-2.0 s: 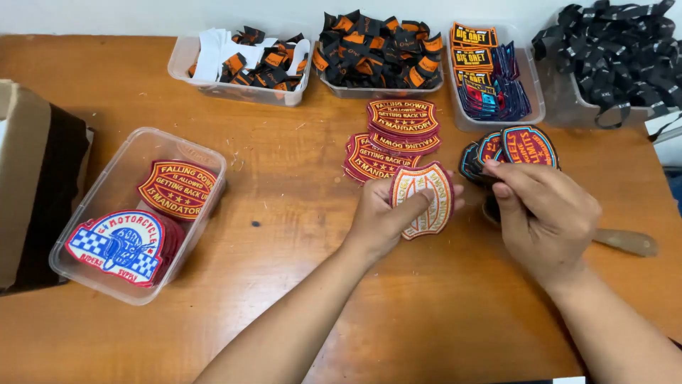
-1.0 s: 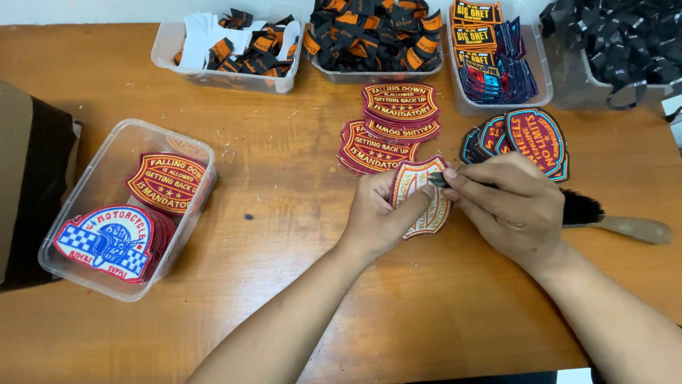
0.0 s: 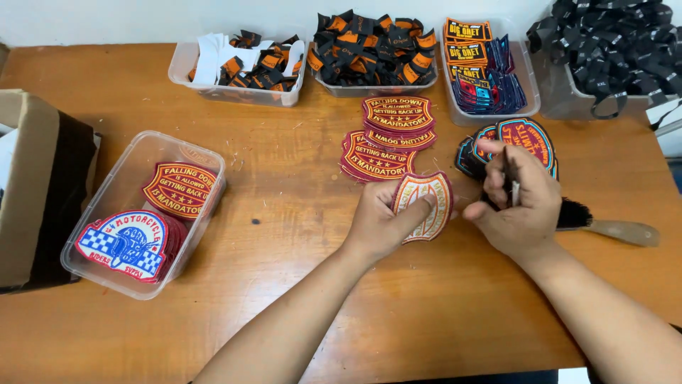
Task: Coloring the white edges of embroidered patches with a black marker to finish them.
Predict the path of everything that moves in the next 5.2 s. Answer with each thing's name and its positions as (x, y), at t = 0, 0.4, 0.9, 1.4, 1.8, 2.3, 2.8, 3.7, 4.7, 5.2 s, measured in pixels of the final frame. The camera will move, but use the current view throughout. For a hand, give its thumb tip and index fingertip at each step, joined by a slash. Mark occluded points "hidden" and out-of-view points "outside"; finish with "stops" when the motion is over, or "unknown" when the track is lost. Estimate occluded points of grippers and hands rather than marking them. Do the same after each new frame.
red and gold shield patch with white backing: (423, 207) (431, 218) (417, 204) (414, 197) (418, 197) (417, 196) (413, 190) (428, 194) (364, 144) (179, 189)
small black thread snips: (513, 190) (507, 190) (491, 202) (474, 209) (478, 205) (477, 206) (486, 207) (514, 194) (414, 151) (197, 150)
left hand: (432, 197)/(441, 205) (450, 221)/(444, 234) (409, 180)/(413, 196) (396, 175)/(408, 188) (401, 178)/(411, 194) (405, 173)/(416, 190) (390, 162)/(410, 184) (416, 191)/(426, 166) (399, 149)/(390, 129) (430, 153)/(433, 151)
right hand: (468, 212)/(484, 144) (476, 171)/(467, 179) (453, 195)/(459, 198) (446, 195)/(445, 203) (453, 188)/(451, 199) (437, 202)/(448, 201) (460, 188)/(451, 199) (467, 182)/(479, 161) (379, 136)/(380, 116) (187, 162)/(184, 148)

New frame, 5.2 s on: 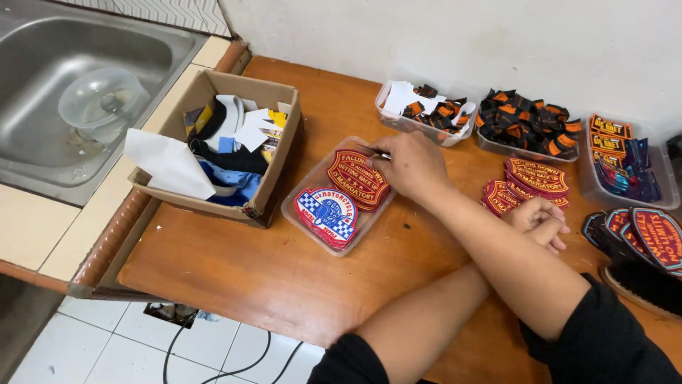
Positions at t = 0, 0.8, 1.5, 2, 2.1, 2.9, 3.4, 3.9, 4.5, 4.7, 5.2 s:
small black thread snips: (379, 154) hidden hidden (565, 225) (556, 236) (629, 240) (626, 239) (624, 232) (675, 233) (679, 230) (616, 259)
red and gold shield patch with white backing: (536, 175) (536, 175) (536, 175) (544, 198) (538, 206) (567, 212) (546, 190) (567, 207) (606, 220) (599, 219) (550, 258)
red and gold shield patch with white backing: hidden hidden hidden hidden hidden (560, 224) (582, 193) (554, 229) stops
left hand: (560, 217)/(561, 216) (567, 214)/(567, 218) (539, 199)/(551, 222) (504, 171)/(509, 180) (485, 162)/(495, 164) (563, 207)/(542, 205) (529, 163)/(528, 176) (541, 189)/(543, 204) (606, 225)/(610, 236) (660, 292)/(628, 199) (548, 229)/(579, 253)
right hand: (370, 160)/(368, 149) (378, 201)/(348, 182) (568, 180)/(553, 161) (560, 229)/(551, 215) (557, 238)/(545, 225) (585, 223)/(604, 210) (616, 229)/(607, 221) (584, 228)/(620, 202) (651, 218)/(643, 192) (636, 215)/(647, 189) (584, 252)/(582, 256)

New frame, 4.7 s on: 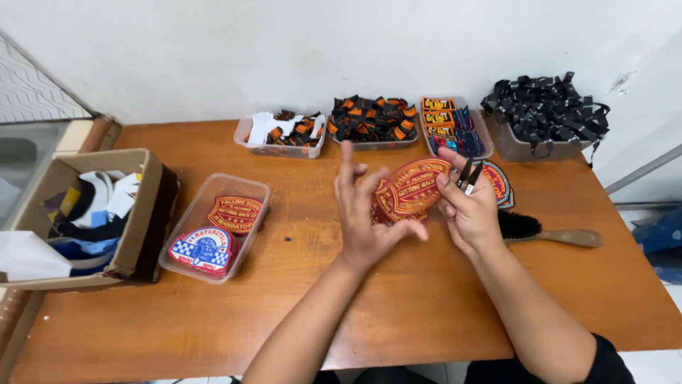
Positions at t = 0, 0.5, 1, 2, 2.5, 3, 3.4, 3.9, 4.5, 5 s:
small black thread snips: (469, 176) (444, 213) (452, 230) (464, 225) (463, 239) (445, 234) (428, 234) stops
red and gold shield patch with white backing: (419, 186) (392, 229) (403, 250) (393, 235) (394, 239) (379, 236) stops
left hand: (430, 233)/(387, 170) (365, 210)/(404, 220) (377, 234)/(421, 245) (398, 245)/(398, 246) (401, 246)/(404, 236) (397, 236)/(394, 223) stops
right hand: (436, 175)/(442, 151) (422, 216)/(423, 219) (430, 221)/(425, 227) (441, 221)/(432, 223) (425, 234)/(427, 224) (467, 240)/(430, 235) (437, 212)/(432, 247) stops

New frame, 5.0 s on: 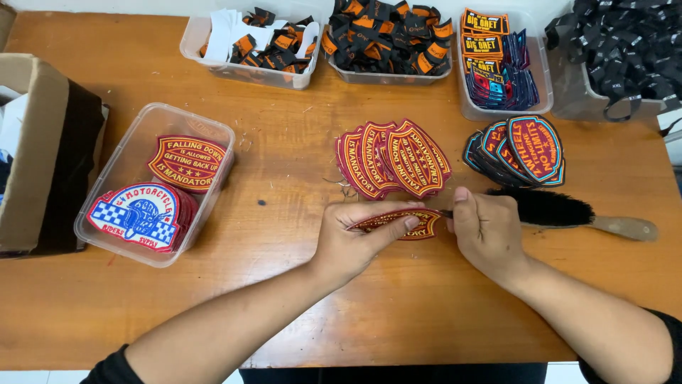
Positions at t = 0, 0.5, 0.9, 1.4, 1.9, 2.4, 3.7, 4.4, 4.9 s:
small black thread snips: (448, 214) (446, 213) (446, 213) (446, 213) (444, 214) (445, 215) (461, 218) (473, 242) (471, 242)
red and gold shield patch with white backing: (395, 223) (395, 222) (394, 222) (395, 222) (396, 223) (396, 223) (414, 240) (424, 252) (424, 254)
left hand: (420, 221)/(417, 204) (421, 221)/(419, 203) (422, 221)/(417, 203) (423, 221)/(420, 204) (421, 223)/(419, 205) (422, 225)/(420, 208) (421, 260)/(442, 256) (410, 272)/(445, 268) (412, 272)/(445, 271)
right hand: (463, 186)/(454, 231) (463, 185)/(455, 231) (462, 185)/(457, 233) (463, 185)/(456, 233) (461, 184)/(461, 234) (461, 185)/(456, 233) (482, 190)/(461, 234) (492, 226)/(470, 242) (492, 223)/(471, 241)

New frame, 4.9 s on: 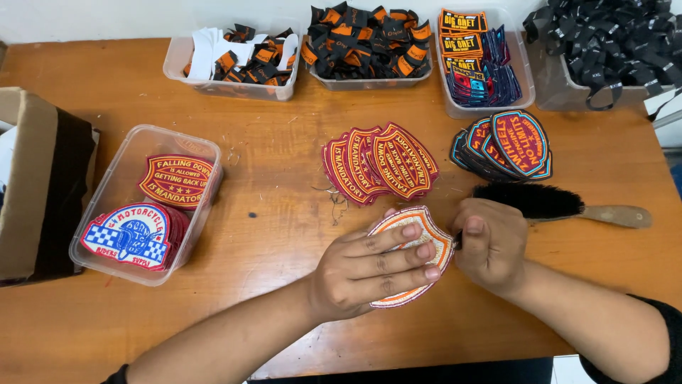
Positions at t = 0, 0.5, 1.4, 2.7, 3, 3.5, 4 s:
small black thread snips: (457, 241) (458, 241) (459, 239) (460, 231) (453, 230) (468, 224) (453, 215)
red and gold shield patch with white backing: (409, 256) (410, 257) (411, 257) (405, 250) (405, 251) (406, 203) (395, 239)
left hand: (398, 275)/(431, 272) (405, 278)/(435, 276) (405, 280)/(434, 275) (395, 267)/(428, 262) (400, 268)/(433, 263) (428, 295)/(431, 227) (400, 223)/(402, 209)
right hand: (475, 221)/(459, 240) (474, 218)/(460, 242) (473, 216)/(460, 242) (474, 211)/(462, 241) (467, 211)/(467, 236) (437, 216)/(440, 208) (446, 230)/(427, 190)

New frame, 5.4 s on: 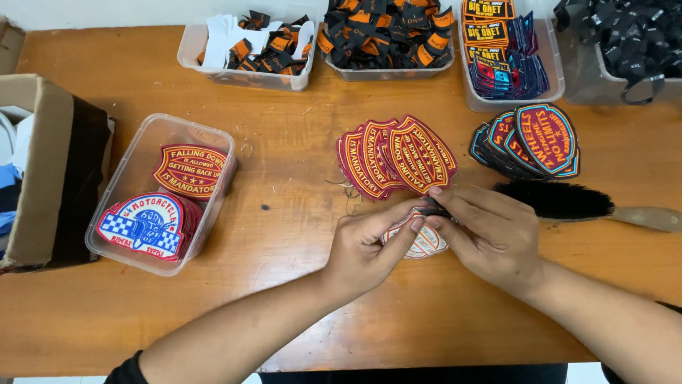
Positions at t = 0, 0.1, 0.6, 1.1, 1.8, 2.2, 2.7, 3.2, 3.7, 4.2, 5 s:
small black thread snips: (435, 209) (435, 209) (435, 208) (436, 206) (445, 208) (470, 215) (442, 233) (457, 223) (439, 212) (432, 216) (431, 216)
red and gold shield patch with white backing: (417, 234) (417, 233) (419, 234) (419, 234) (428, 251) (422, 241) (424, 250) (422, 249) (423, 248) (424, 252) (423, 254)
left hand: (423, 218)/(431, 202) (420, 220)/(428, 202) (419, 219)/(429, 201) (419, 219)/(428, 200) (430, 231)/(437, 217) (430, 219)/(439, 204) (427, 225)/(435, 208) (427, 223)/(431, 204) (426, 224)/(430, 207) (432, 232)/(435, 211) (434, 232)/(438, 214)
right hand: (431, 213)/(429, 193) (431, 212)/(429, 193) (430, 211)/(429, 193) (430, 210)/(428, 191) (435, 212)/(436, 190) (426, 222)/(435, 194) (424, 219)/(425, 213) (432, 213)/(425, 216) (447, 196)/(463, 218) (440, 196)/(467, 222) (440, 195)/(471, 228)

